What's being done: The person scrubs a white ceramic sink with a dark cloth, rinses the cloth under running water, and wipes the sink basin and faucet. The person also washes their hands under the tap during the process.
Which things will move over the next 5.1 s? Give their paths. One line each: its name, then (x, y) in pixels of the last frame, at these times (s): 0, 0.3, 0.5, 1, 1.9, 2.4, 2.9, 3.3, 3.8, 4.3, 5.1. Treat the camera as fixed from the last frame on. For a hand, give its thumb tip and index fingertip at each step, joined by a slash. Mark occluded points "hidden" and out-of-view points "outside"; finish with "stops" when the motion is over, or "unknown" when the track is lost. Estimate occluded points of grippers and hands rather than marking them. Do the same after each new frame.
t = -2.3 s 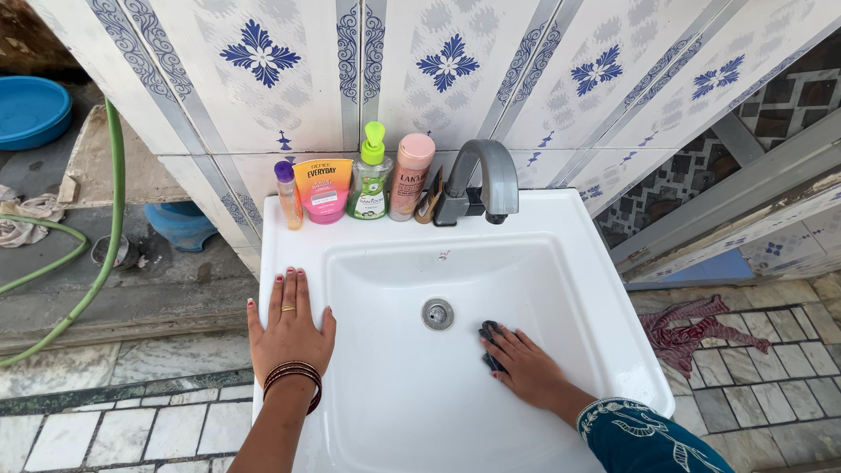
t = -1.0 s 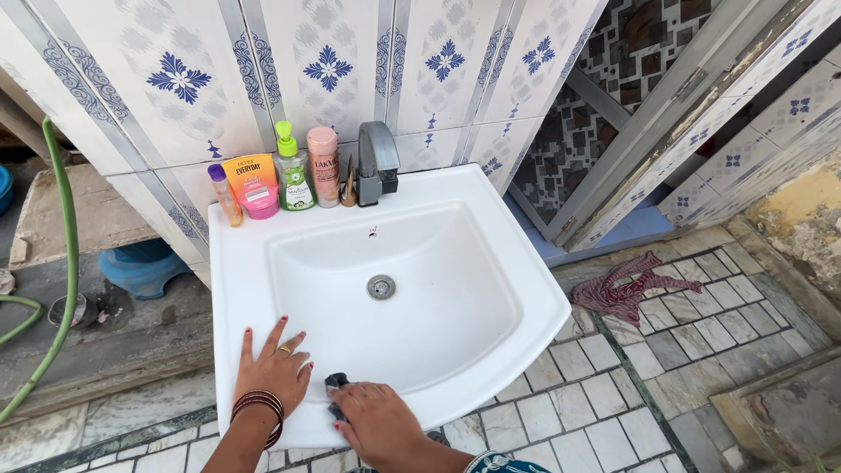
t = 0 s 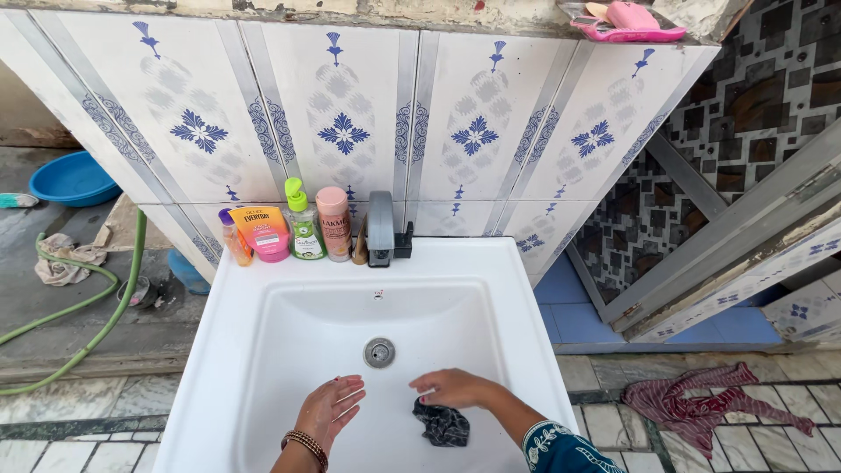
left hand: (337, 380)/(357, 382) (362, 318)/(384, 307) (360, 293)/(381, 278) (367, 278)/(373, 275) (396, 283)/(391, 295) (370, 292)/(377, 283) (384, 285)/(389, 292) (346, 279)/(379, 271) (349, 269)/(377, 263) (368, 248)/(385, 247) (377, 261)/(401, 254)
right hand: (425, 400)/(416, 383) (410, 242)/(414, 224) (409, 249)/(409, 234) (414, 258)/(410, 241) (396, 272)/(365, 276) (374, 269)/(366, 286) (369, 314)/(354, 306) (408, 276)/(390, 270) (407, 269)/(392, 260) (400, 212)/(393, 226) (361, 215)/(370, 234)

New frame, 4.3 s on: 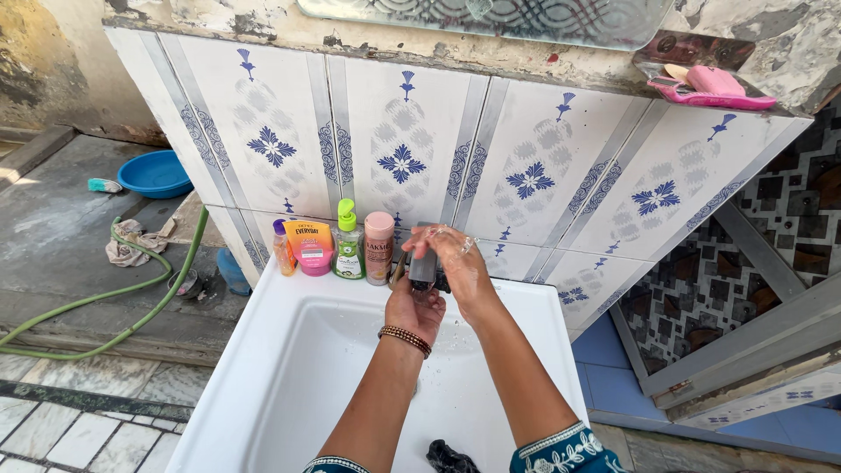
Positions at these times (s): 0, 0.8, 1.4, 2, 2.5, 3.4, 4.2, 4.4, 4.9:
left hand: (404, 273)/(421, 275) (411, 287)/(435, 284) (403, 262)/(423, 270) (420, 282)/(410, 271) (433, 287)/(408, 275) (399, 295)/(411, 292) (404, 296)/(422, 285) (404, 301)/(409, 294) (405, 292)/(426, 276)
right hand: (441, 244)/(432, 256) (403, 241)/(409, 261) (408, 243)/(410, 260) (406, 243)/(411, 259) (407, 243)/(412, 260) (457, 251)/(449, 234) (461, 312)/(486, 292) (434, 324)/(441, 293) (484, 303)/(509, 286)

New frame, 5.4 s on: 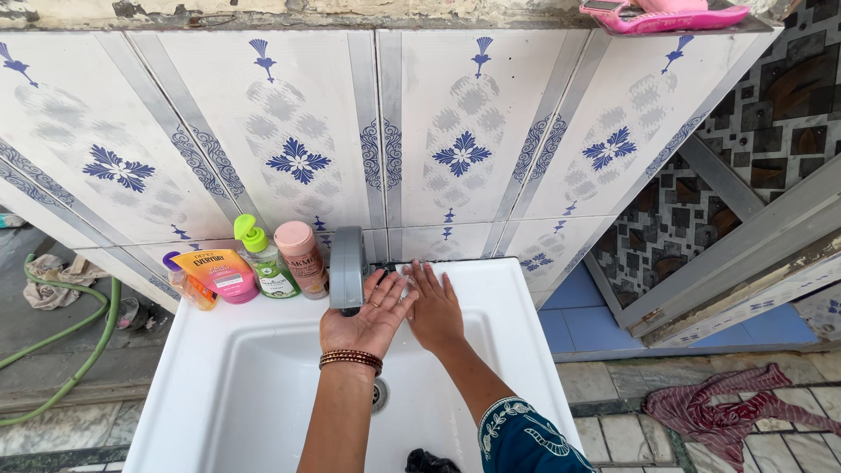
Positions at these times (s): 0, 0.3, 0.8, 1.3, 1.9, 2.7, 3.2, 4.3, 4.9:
left hand: (343, 289)/(381, 270) (340, 309)/(348, 299) (345, 324)/(348, 320) (397, 298)/(423, 285) (333, 329)/(334, 328) (336, 308)/(351, 285) (342, 319)/(344, 312) (353, 303)/(370, 297) (335, 327)/(344, 312)
right hand: (404, 304)/(408, 269) (451, 307)/(485, 283) (455, 287)/(479, 258) (473, 356)/(503, 321) (377, 343)/(381, 303) (381, 334)/(387, 298) (500, 320)/(517, 290) (395, 325)/(396, 291) (388, 331)/(401, 299)

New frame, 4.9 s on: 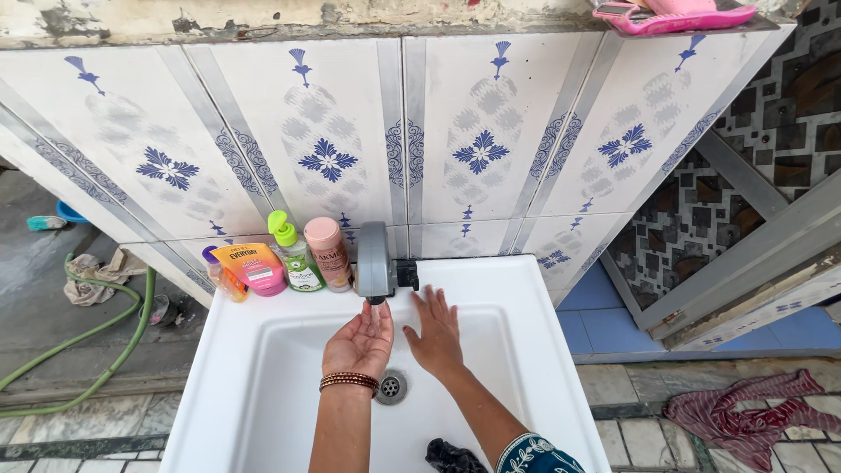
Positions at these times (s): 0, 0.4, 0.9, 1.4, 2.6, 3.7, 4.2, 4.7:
left hand: (357, 317)/(366, 302) (333, 325)/(332, 301) (306, 328)/(280, 302) (281, 329)/(268, 298) (233, 358)/(234, 319) (267, 351)/(257, 303) (262, 424)/(267, 404) (260, 359)/(240, 315)
right hand: (407, 322)/(420, 292) (382, 289)/(356, 289) (390, 289)/(364, 284) (315, 289)/(295, 290) (385, 308)/(369, 294) (405, 302)/(390, 292) (416, 297)/(413, 293) (324, 281)/(307, 277)

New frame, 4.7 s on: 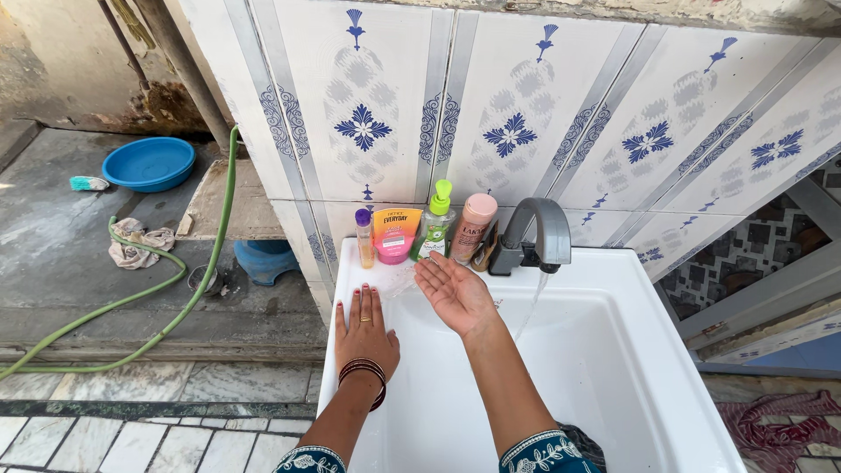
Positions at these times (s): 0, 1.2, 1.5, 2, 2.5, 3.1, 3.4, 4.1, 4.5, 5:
left hand: (389, 332)/(370, 288) (393, 332)/(394, 297) (380, 416)/(391, 381) (366, 420)/(378, 376) outside (394, 470)/(388, 463) (399, 390)/(396, 369) outside (458, 328)/(475, 325) (497, 284)/(502, 282)
right hand: (451, 263)/(432, 258) (537, 295)/(540, 292) (511, 283)/(511, 281) (479, 303)/(457, 296) (533, 288)/(532, 283) (528, 284)/(527, 285) (456, 337)/(429, 339) (519, 306)/(519, 308) outside outside/(627, 450)

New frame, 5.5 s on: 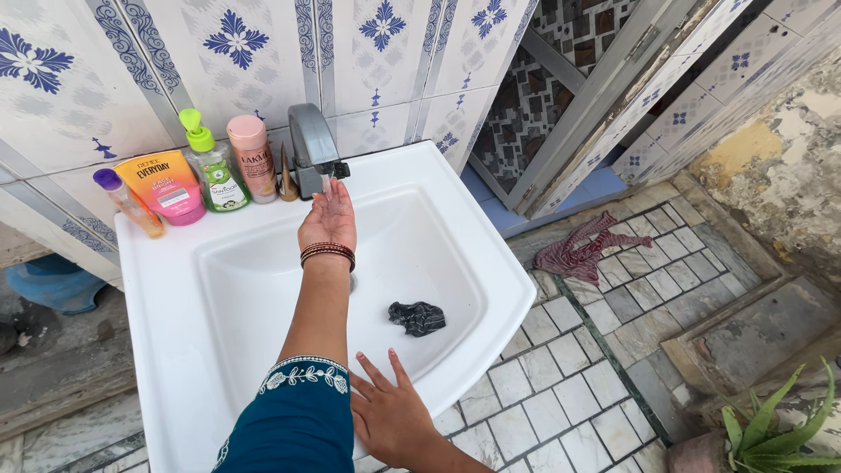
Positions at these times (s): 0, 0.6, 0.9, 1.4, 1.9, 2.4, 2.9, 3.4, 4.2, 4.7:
dark scrubbing cloth: (417, 318) (417, 318) (417, 318) (417, 318) (417, 318) (417, 318) (417, 318) (417, 318) (417, 318) (371, 297)
left hand: (311, 203)/(318, 195) (453, 248)/(468, 245) (391, 233)/(411, 229) (313, 206)/(314, 200) (437, 217)/(455, 212) (308, 201)/(316, 192) (318, 203)/(319, 202) (310, 403)/(295, 398) (263, 373)/(261, 365) (255, 333)/(249, 327)
right hand: (350, 418)/(339, 391) (478, 271)/(491, 233) (482, 283)/(472, 250) (414, 378)/(410, 365) (463, 255)/(468, 215) (462, 286)/(451, 273) (333, 419)/(321, 406) (392, 378)/(387, 358) (330, 399)/(323, 377) (375, 316)/(369, 280)

